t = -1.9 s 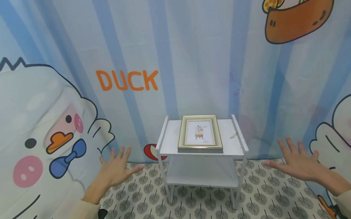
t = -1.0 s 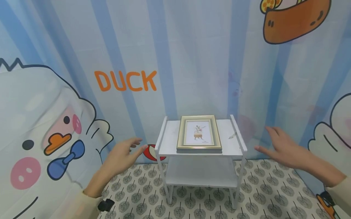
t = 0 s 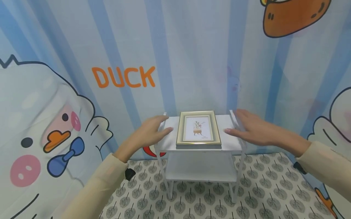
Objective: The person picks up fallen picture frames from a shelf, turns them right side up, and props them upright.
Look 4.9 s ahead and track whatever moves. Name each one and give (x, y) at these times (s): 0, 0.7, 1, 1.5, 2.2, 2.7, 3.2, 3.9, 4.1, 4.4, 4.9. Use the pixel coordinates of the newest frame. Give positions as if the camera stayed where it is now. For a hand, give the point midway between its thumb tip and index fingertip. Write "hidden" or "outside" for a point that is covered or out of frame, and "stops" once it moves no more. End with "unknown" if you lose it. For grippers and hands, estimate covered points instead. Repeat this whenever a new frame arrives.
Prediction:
gold picture frame with plant print: (198, 128) (198, 128) (198, 128) (198, 129) (198, 126) (199, 121) (200, 118) (198, 113) stops
left hand: (171, 122) (181, 118) (183, 126) (182, 126) (181, 121) (182, 112) (182, 107) (178, 103) (178, 103) (177, 104) (177, 108)
right hand: (225, 118) (211, 118) (210, 120) (208, 120) (209, 121) (209, 111) (212, 107) (214, 102) (214, 101) (213, 102) (215, 105)

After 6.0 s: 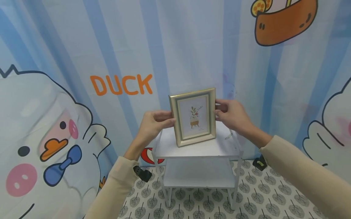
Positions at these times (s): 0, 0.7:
left hand: (175, 117) (184, 121)

